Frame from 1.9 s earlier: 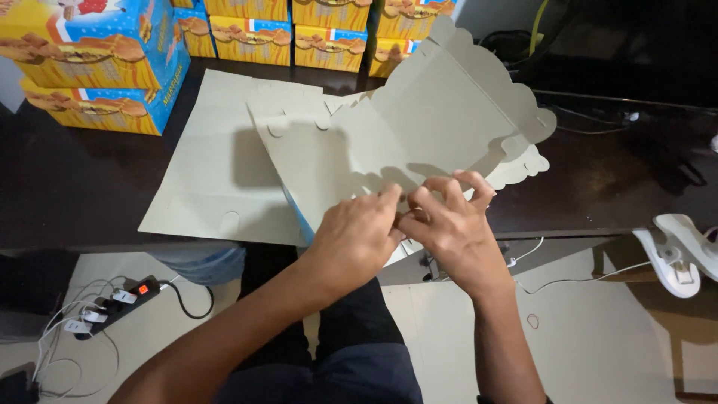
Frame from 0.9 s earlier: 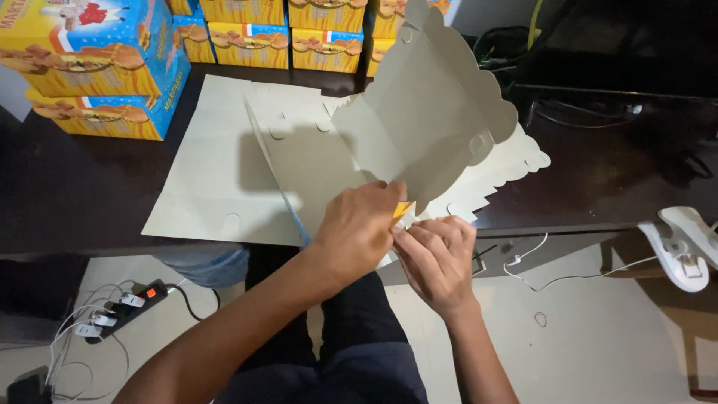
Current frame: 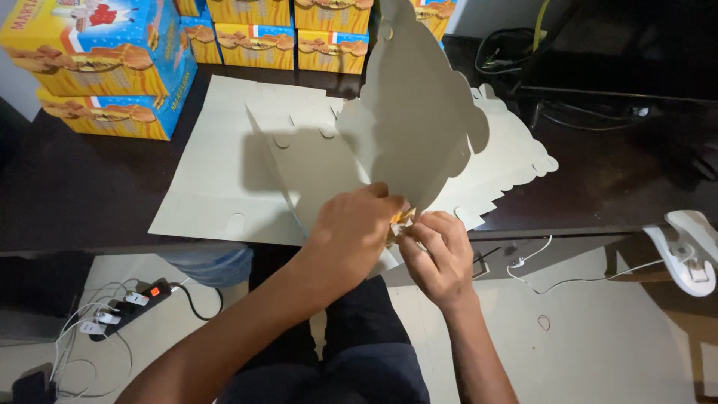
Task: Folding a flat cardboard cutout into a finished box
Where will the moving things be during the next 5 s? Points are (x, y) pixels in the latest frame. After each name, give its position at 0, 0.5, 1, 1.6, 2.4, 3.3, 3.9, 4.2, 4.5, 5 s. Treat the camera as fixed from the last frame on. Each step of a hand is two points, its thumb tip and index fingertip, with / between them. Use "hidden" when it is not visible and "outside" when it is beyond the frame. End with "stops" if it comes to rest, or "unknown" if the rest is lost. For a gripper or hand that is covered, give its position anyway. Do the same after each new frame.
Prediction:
yellow and blue cardboard box cutout with scalloped lid: (365, 151) (363, 151) (362, 155) (358, 159) (362, 163) (364, 159) (379, 140) (382, 139) (397, 151) (415, 158)
left hand: (378, 217)/(397, 216) (392, 218)/(400, 223) (398, 217)/(405, 226) (402, 214)/(402, 216) (396, 207)/(409, 216) (421, 214)/(391, 226) (247, 218)/(303, 193) (340, 243)/(355, 225) (345, 264)/(372, 234) (406, 275)/(415, 230)
right hand: (399, 230)/(400, 239) (404, 232)/(401, 240) (405, 231)/(403, 237) (407, 230)/(407, 238) (369, 276)/(391, 253) (350, 268)/(396, 242) (466, 192)/(465, 178) (396, 234)/(407, 191) (431, 244)/(416, 256) (463, 254)/(457, 257)

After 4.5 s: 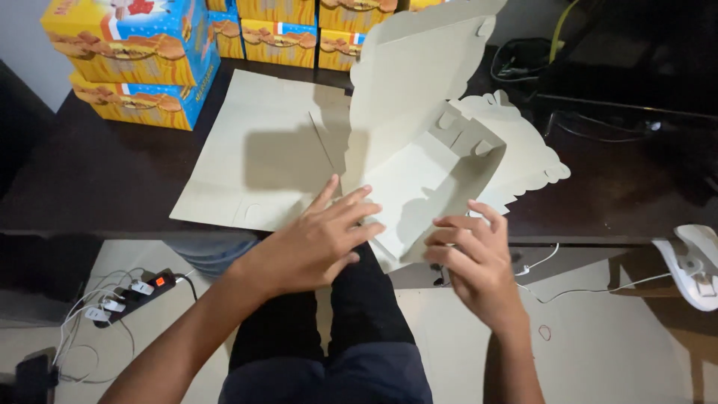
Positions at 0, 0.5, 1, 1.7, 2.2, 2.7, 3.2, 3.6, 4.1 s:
yellow and blue cardboard box cutout with scalloped lid: (415, 151) (431, 160) (440, 159) (444, 153) (445, 150) (443, 152) (442, 153) (422, 148) (419, 145)
left hand: (357, 261)/(386, 233) (417, 274)/(427, 230) (432, 237)/(427, 237) (403, 218)/(424, 216) (388, 216)/(428, 216) (387, 218)/(439, 192) (391, 231)/(446, 185) (385, 227)/(433, 179) (384, 225)/(407, 184)
right hand: (446, 244)/(430, 256) (475, 257)/(469, 259) (493, 248)/(479, 258) (496, 245)/(485, 257) (504, 246)/(483, 252) (502, 246)/(482, 249) (508, 241)/(484, 243) (393, 238)/(396, 226) (413, 223)/(411, 212)

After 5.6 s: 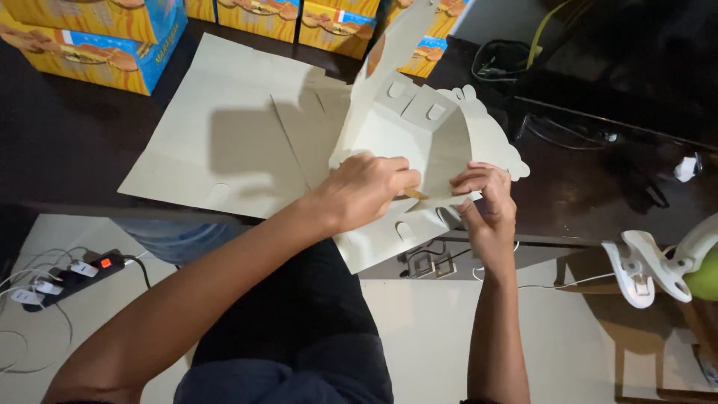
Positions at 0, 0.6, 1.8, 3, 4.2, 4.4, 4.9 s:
yellow and blue cardboard box cutout with scalloped lid: (398, 135) (402, 144) (341, 142) (352, 146) (340, 147) (338, 146) (335, 141)
left hand: (393, 189)/(405, 190) (388, 211)/(401, 222) (380, 229)/(388, 180) (384, 205)/(405, 206) (388, 227)/(408, 212) (387, 233)/(406, 205) (377, 214)/(388, 204)
right hand: (452, 195)/(455, 194) (458, 188)/(460, 188) (390, 205)/(386, 192) (387, 223)/(384, 226) (395, 215)/(395, 219) (401, 214)/(420, 204) (386, 213)/(419, 187)

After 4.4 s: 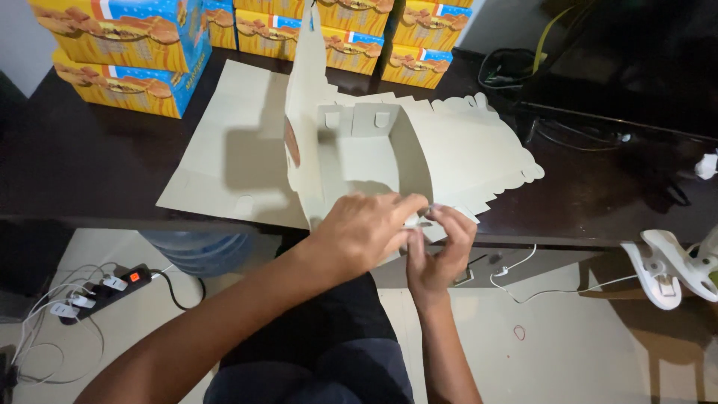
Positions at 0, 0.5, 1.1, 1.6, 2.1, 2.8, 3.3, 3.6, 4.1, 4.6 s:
yellow and blue cardboard box cutout with scalloped lid: (353, 157) (350, 152) (343, 146) (346, 147) (342, 149) (333, 141) (330, 146) (333, 149) (349, 139) (349, 140)
left hand: (403, 237)/(420, 211) (392, 221)/(403, 210) (375, 208)/(388, 200) (387, 217)/(400, 187) (310, 202)/(314, 186) (319, 204)/(325, 208) (308, 212)/(312, 215) (305, 208)/(307, 211) (349, 176)/(357, 182) (348, 184)/(355, 185)
right hand: (415, 219)/(433, 209) (401, 219)/(432, 193) (394, 217)/(420, 194) (385, 211)/(402, 185) (348, 210)/(352, 178) (356, 206)/(360, 207) (367, 212)/(364, 214) (374, 221)/(364, 223) (386, 223)/(365, 223) (392, 225)/(377, 222)

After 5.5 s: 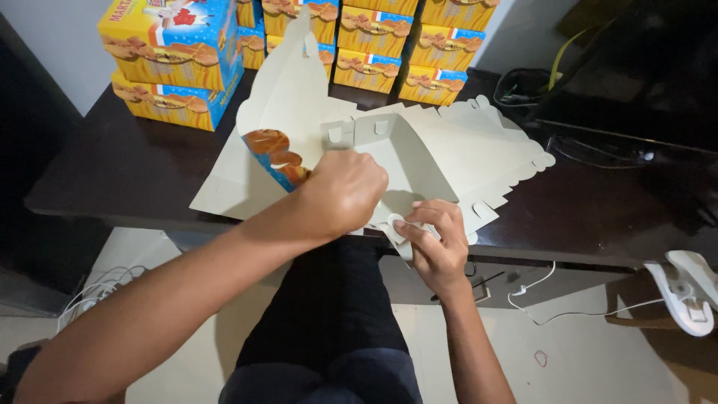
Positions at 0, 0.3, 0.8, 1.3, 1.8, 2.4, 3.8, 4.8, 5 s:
yellow and blue cardboard box cutout with scalloped lid: (359, 155) (368, 152) (374, 142) (377, 139) (374, 136) (372, 134) (374, 141) (356, 146) (361, 144)
left hand: (361, 190)/(361, 198) (385, 187)/(389, 191) (409, 181)/(409, 190) (412, 195)/(413, 193) (391, 184)/(389, 192) (410, 171)/(408, 189) (414, 207)/(408, 213) (353, 195)/(354, 201) (353, 193)/(357, 199)
right hand: (402, 224)/(396, 226) (390, 234)/(376, 229) (381, 222)/(379, 228) (384, 227)/(374, 229) (385, 224)/(381, 231) (381, 222)/(373, 233) (389, 215)/(401, 210) (398, 219)/(408, 162) (399, 216)/(411, 161)

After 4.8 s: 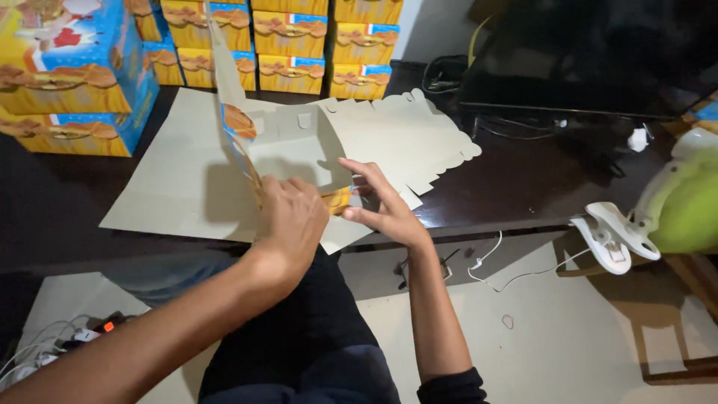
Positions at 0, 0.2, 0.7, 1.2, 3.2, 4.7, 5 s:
yellow and blue cardboard box cutout with scalloped lid: (286, 151) (291, 149) (290, 150) (290, 151) (300, 157) (303, 169) (315, 165)
left hand: (292, 201)/(295, 207) (291, 199)/(297, 204) (288, 194)/(296, 204) (292, 197)/(298, 204) (307, 401)/outside (244, 143)/(234, 113) (252, 126)/(243, 103)
right hand: (340, 217)/(341, 160) (341, 215)/(345, 158) (343, 217)/(347, 158) (344, 221)/(346, 161) (346, 214)/(343, 162) (321, 236)/(337, 222) (368, 186)/(377, 171)

